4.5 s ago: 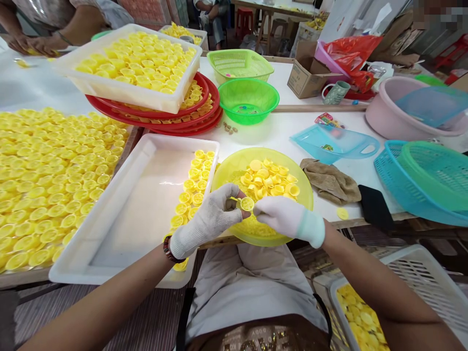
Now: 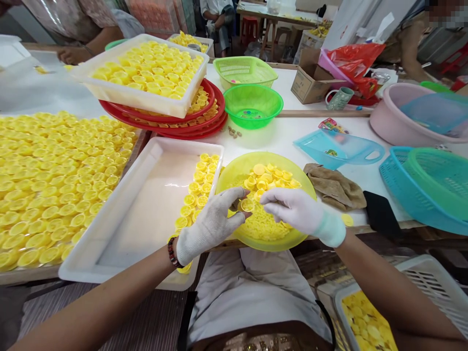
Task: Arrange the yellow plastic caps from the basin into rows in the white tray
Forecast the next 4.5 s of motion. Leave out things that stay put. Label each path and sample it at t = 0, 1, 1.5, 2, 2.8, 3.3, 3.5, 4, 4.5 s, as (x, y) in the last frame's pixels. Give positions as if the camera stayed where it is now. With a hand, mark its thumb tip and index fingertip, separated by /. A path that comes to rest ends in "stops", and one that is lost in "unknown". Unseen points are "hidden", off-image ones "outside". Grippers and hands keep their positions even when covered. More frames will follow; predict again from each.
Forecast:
yellow plastic cap: (247, 205) (191, 158) (195, 156) stops
yellow plastic cap: hidden hidden hidden (241, 197) (249, 201) (204, 172) (188, 162) stops
yellow plastic cap: hidden hidden hidden hidden hidden (255, 214) (254, 215) (245, 202) (233, 188)
left hand: (247, 211)/(246, 196) (193, 160)/(195, 153) (251, 183)/(249, 183) (243, 205)/(244, 192) (252, 208)/(251, 195) unknown
right hand: (264, 208)/(258, 211) (252, 183)/(252, 187) (260, 184)/(263, 192) (263, 227)/(258, 229) (269, 224)/(267, 228) (262, 216)/(260, 214) (257, 218)/(258, 215) (249, 203)/(250, 203) (249, 202)/(248, 197)

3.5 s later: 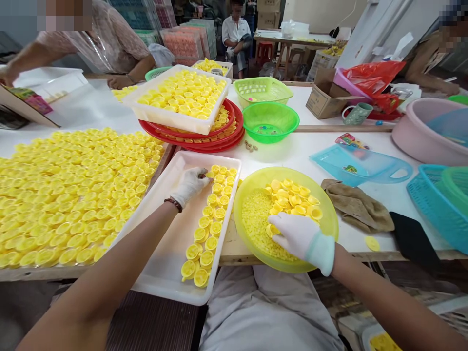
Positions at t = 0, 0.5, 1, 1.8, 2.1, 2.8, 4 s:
yellow plastic cap: (272, 230) (265, 218) (257, 203) (269, 218) (266, 217) (199, 186) (208, 186)
left hand: (218, 172)/(214, 165) (265, 207)/(262, 209) (260, 212)/(254, 197) (264, 224)/(267, 215) (268, 224)/(264, 214) (202, 189)/(200, 186) (261, 220)/(261, 209)
right hand: (274, 234)/(274, 230) (268, 219)/(268, 218) (267, 217)/(265, 212) (274, 221)/(267, 216) (286, 231)/(281, 234) (283, 203)/(287, 208) (277, 245)/(273, 245)

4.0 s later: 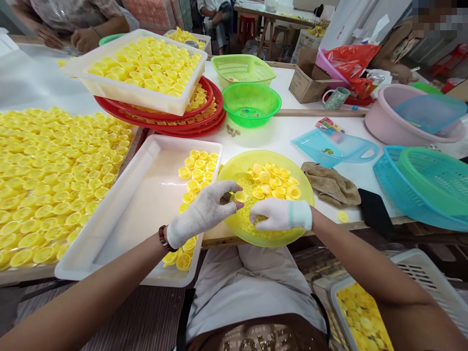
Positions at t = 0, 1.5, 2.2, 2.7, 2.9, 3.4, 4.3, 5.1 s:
yellow plastic cap: (240, 196) (205, 186) (179, 180) stops
yellow plastic cap: hidden hidden hidden (236, 186) (231, 190) (244, 201) (249, 202) (172, 187)
left hand: (241, 203)/(241, 192) (209, 191)/(204, 183) (181, 182)/(176, 173) (241, 194)/(241, 183) (232, 198)/(232, 183) (242, 206)/(245, 198) (252, 210)/(248, 200) (181, 193)/(174, 183)
right hand: (258, 225)/(254, 226) (260, 215)/(256, 219) (264, 192)/(263, 197) (248, 192)/(243, 194) (245, 212)/(245, 207) (252, 206)/(248, 206) (258, 193)/(252, 192) (259, 190)/(260, 195)

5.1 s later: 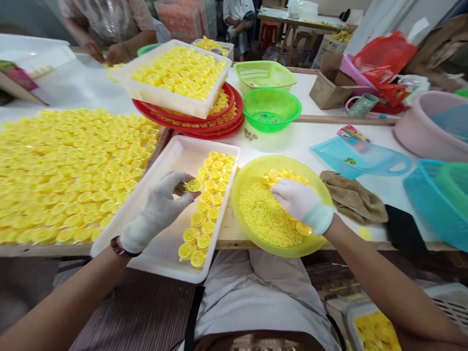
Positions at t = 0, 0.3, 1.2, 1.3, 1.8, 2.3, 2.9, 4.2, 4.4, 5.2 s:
yellow plastic cap: (193, 185) (184, 192) (198, 190) stops
yellow plastic cap: hidden hidden (261, 191) (262, 191) (259, 209) (260, 207) (258, 194) (263, 203) (263, 203) (259, 203)
left hand: (201, 191)/(195, 182) (188, 196)/(187, 193) (193, 190)/(194, 194) (192, 190)/(193, 193) (201, 176)/(203, 183) (193, 189)/(194, 193) (258, 203)/(256, 202) (264, 213)/(263, 204) (265, 213)/(263, 204) (258, 211)/(260, 199)
right hand: (275, 195)/(275, 200) (280, 182)/(281, 183) (269, 193)/(264, 200) (270, 194)/(265, 200) (267, 212)/(264, 217) (266, 211)/(266, 216) (269, 205)/(262, 206) (278, 201)/(274, 205) (276, 216)/(272, 210) (269, 209)/(267, 214)

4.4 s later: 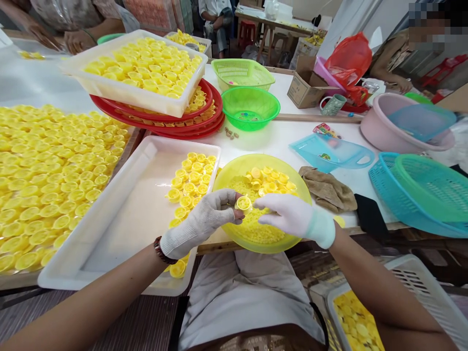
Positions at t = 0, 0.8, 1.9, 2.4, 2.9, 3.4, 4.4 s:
yellow plastic cap: (244, 204) (240, 204) (167, 209) stops
yellow plastic cap: hidden hidden hidden (233, 202) (237, 204) (243, 204) (232, 206)
left hand: (246, 214)/(245, 204) (240, 212)/(242, 200) (167, 215)/(167, 203) (232, 209)/(237, 197) (237, 211)/(238, 199) (241, 211)/(244, 189) (234, 212)/(235, 195)
right hand: (258, 215)/(254, 210) (251, 210)/(249, 215) (261, 181)/(261, 185) (243, 198)/(246, 208) (255, 225)/(251, 226) (254, 202)/(249, 204) (259, 209)/(253, 211)

